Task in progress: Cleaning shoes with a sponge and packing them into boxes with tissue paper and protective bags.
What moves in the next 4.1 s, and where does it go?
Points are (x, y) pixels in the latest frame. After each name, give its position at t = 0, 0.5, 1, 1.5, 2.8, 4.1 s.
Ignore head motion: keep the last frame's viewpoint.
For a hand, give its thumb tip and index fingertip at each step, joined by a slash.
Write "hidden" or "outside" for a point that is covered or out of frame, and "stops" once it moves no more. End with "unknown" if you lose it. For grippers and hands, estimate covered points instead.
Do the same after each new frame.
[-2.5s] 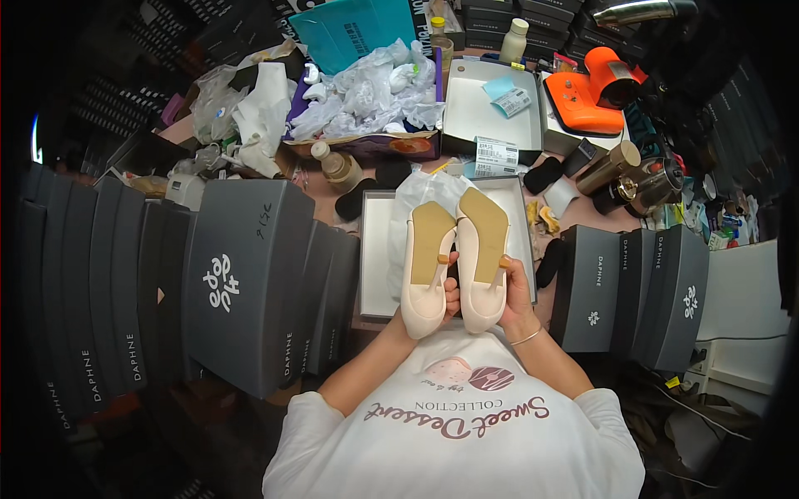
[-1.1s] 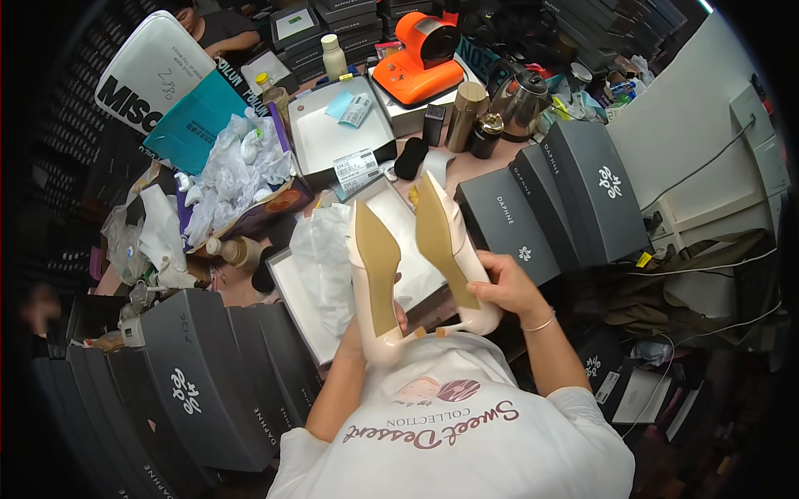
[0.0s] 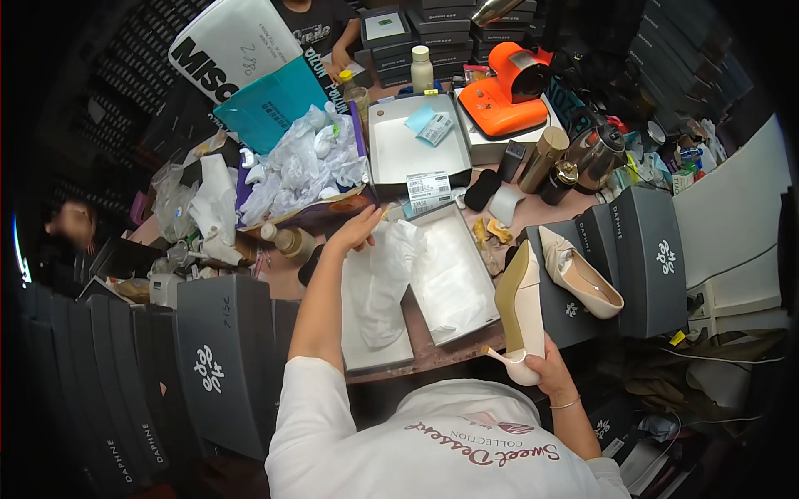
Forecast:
cream high-heeled shoe: (521, 312) (475, 319) (445, 327) (451, 323) (402, 294) (427, 285)
white protective shoe bag: (381, 282) (376, 283) (388, 291) (393, 290) (385, 291) (418, 271)
left hand: (381, 211)/(372, 207) (372, 281)/(371, 279) (385, 323)/(392, 298) (399, 322)/(402, 308) (419, 382)/(417, 348) (454, 353)/(465, 349)
right hand: (526, 359)/(521, 326) (538, 362)/(488, 333) (484, 329)/(449, 315) (492, 324)/(455, 309) (412, 335)/(398, 314) (433, 318)/(428, 294)

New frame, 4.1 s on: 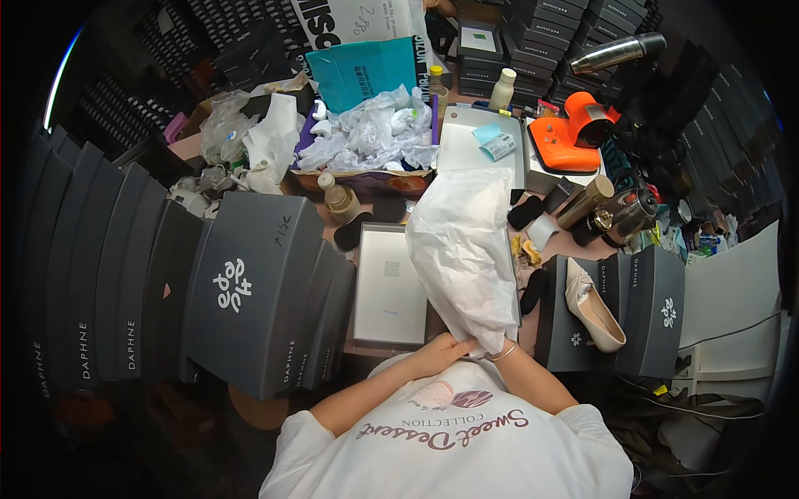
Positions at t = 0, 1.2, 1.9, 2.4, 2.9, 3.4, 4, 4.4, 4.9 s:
cream high-heeled shoe: (468, 274) (402, 304) stops
cream high-heeled shoe: (593, 307) (593, 307) (593, 307) (593, 307) (593, 307) (584, 305) (500, 419) (493, 465) outside
white protective shoe bag: (464, 259) (406, 309) stops
white protective shoe bag: hidden (459, 301) (438, 257) (464, 255) (453, 294) (466, 295) (489, 339) (498, 415) outside
left hand: (474, 344)/(480, 346) (459, 292)/(458, 269) (410, 208)/(418, 208) (412, 257)/(423, 251) (398, 299)/(400, 295) (405, 294)/(406, 283) (463, 376)/(481, 375) (474, 417)/(489, 413) outside
right hand: (462, 308)/(462, 286) (465, 282)/(467, 269) (480, 301)/(482, 284) (495, 241)/(485, 235) (493, 308)/(495, 282) (587, 356)/(589, 324) (519, 437)/(500, 412) (523, 481)/(501, 467) outside

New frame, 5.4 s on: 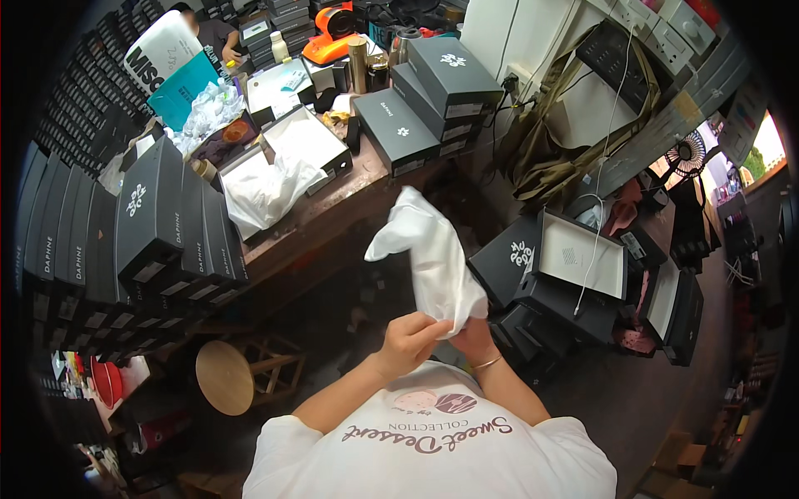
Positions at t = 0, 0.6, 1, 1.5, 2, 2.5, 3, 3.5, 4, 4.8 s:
cream high-heeled shoe: (441, 277) (439, 296) (444, 300) (413, 252) (361, 202) (326, 196) (350, 247) (336, 192) (354, 126) (333, 119)
white protective shoe bag: (431, 262) (429, 287) (436, 293) (418, 260) (370, 222) (339, 213) (364, 253) (345, 200) (358, 140) (339, 131)
translucent ribbed wrapping sheet: hidden hidden hidden hidden hidden hidden (291, 132) (291, 132) (303, 153) (301, 150)
left hand: (435, 331)/(451, 319) (452, 370)/(474, 361) (448, 377)/(463, 367) (394, 274)/(398, 277) (354, 246)/(361, 234) (326, 233)/(320, 221) (348, 287)/(352, 248) (285, 185)/(284, 171) (297, 164)/(295, 146) (302, 147)/(305, 142)
right hand: (469, 295)/(452, 275) (435, 322)/(434, 298) (429, 319)/(428, 293) (395, 302)/(402, 274) (413, 254)/(442, 236) (379, 253)/(402, 238) (360, 254)/(356, 251) (350, 202)/(349, 206) (366, 141)/(359, 150) (342, 128)/(340, 142)

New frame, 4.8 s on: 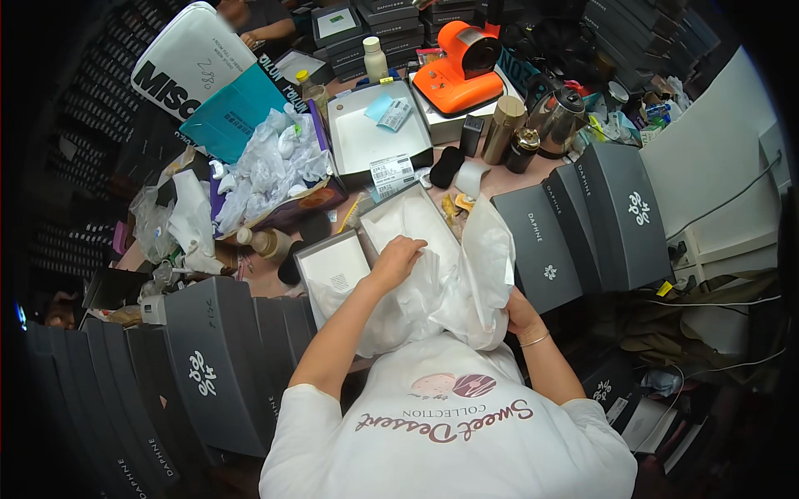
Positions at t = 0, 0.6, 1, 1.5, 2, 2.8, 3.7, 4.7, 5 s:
cream high-heeled shoe: (487, 277) (477, 257) (493, 251) (488, 252) (494, 250) (430, 254) (447, 233) (402, 255) hidden
white protective shoe bag: (482, 272) (476, 251) (492, 244) (485, 246) (494, 243) (425, 253) (444, 231) (402, 249) hidden
translucent ribbed wrapping sheet: (412, 243) (404, 235) (408, 239) (411, 235) (411, 238) (361, 278) (367, 277) (449, 235) (452, 233)
left hand: (420, 255)/(423, 248) (378, 247)/(382, 244) (396, 368)/(386, 361) (411, 259)/(405, 258) (391, 402)/(382, 411) (348, 304)/(349, 297) (350, 307)/(347, 302) (394, 302)/(391, 295) (399, 302)/(397, 285)
right hand: (495, 289)/(476, 274) (491, 243)/(466, 244) (506, 234)/(478, 238) (504, 238)/(474, 242) (507, 235)/(481, 239) (436, 261)/(423, 253) (456, 245)/(452, 238) (417, 290)/(419, 273) (433, 259)/(434, 242)

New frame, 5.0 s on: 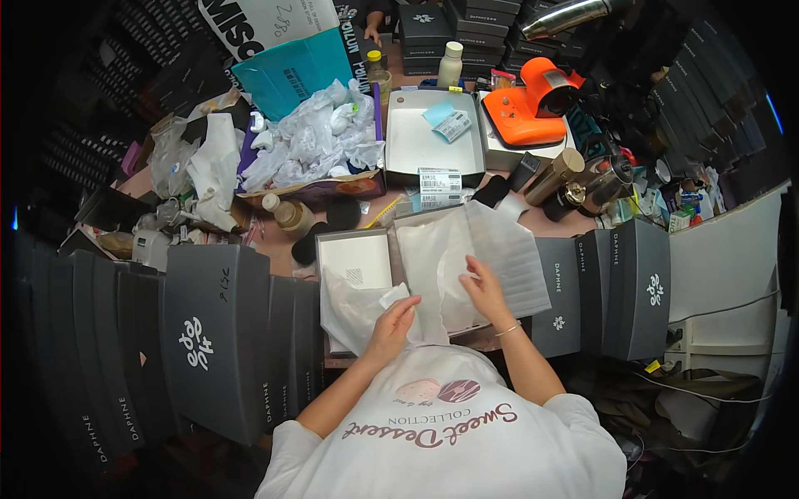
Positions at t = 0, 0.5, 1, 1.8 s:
cream high-heeled shoe: hidden hidden (354, 344) (449, 266)
white protective shoe bag: (360, 312) (369, 314) (356, 343) (449, 266)
left hand: (417, 316)/(419, 298) (374, 327)/(374, 320) (392, 357)/(387, 336) (419, 259)/(404, 244)
right hand: (458, 282)/(463, 265) (439, 312)/(443, 281) (372, 380)/(365, 377) (459, 306)/(467, 273)

